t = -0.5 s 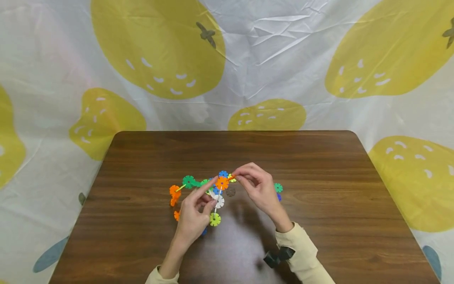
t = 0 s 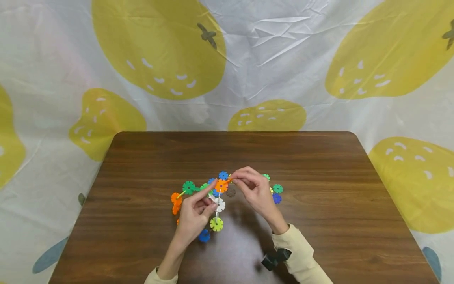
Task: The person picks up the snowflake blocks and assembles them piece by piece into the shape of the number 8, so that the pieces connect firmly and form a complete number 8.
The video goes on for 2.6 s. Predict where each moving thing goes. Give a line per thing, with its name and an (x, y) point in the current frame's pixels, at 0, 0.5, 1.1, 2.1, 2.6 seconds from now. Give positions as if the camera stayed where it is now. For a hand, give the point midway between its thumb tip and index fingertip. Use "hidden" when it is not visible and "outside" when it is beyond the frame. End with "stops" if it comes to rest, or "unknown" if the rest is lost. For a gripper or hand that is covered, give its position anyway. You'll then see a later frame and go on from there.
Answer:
multicolored snowflake block ring assembly: (199, 206) (206, 209) (207, 226) (204, 217) (204, 213)
white snowflake block: (219, 196) (221, 196) (218, 207) (207, 195) (208, 195)
orange snowflake block: (221, 186) (223, 187) (219, 197) (202, 187) (202, 187)
orange snowflake block: (229, 180) (231, 180) (225, 190) (205, 177) (205, 176)
yellow-green snowflake block: (271, 190) (271, 190) (271, 190) (269, 191) (260, 190)
left hand: (221, 191) (214, 194) (221, 190) (205, 182) (204, 181)
right hand: (234, 178) (236, 178) (230, 186) (270, 189) (262, 186)

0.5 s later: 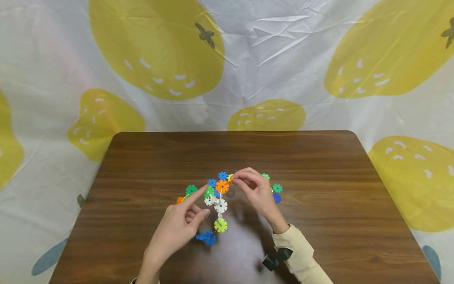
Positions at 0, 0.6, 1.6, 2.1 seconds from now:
multicolored snowflake block ring assembly: (206, 209) (207, 227) (203, 217) (203, 214)
white snowflake block: (221, 196) (217, 207) (207, 196) (207, 196)
orange snowflake block: (222, 187) (218, 198) (201, 187) (201, 187)
orange snowflake block: (230, 181) (224, 190) (204, 177) (204, 177)
yellow-green snowflake block: (269, 191) (269, 191) (268, 190) (259, 189)
left hand: (213, 194) (220, 190) (204, 182) (203, 182)
right hand: (235, 178) (229, 186) (269, 189) (262, 185)

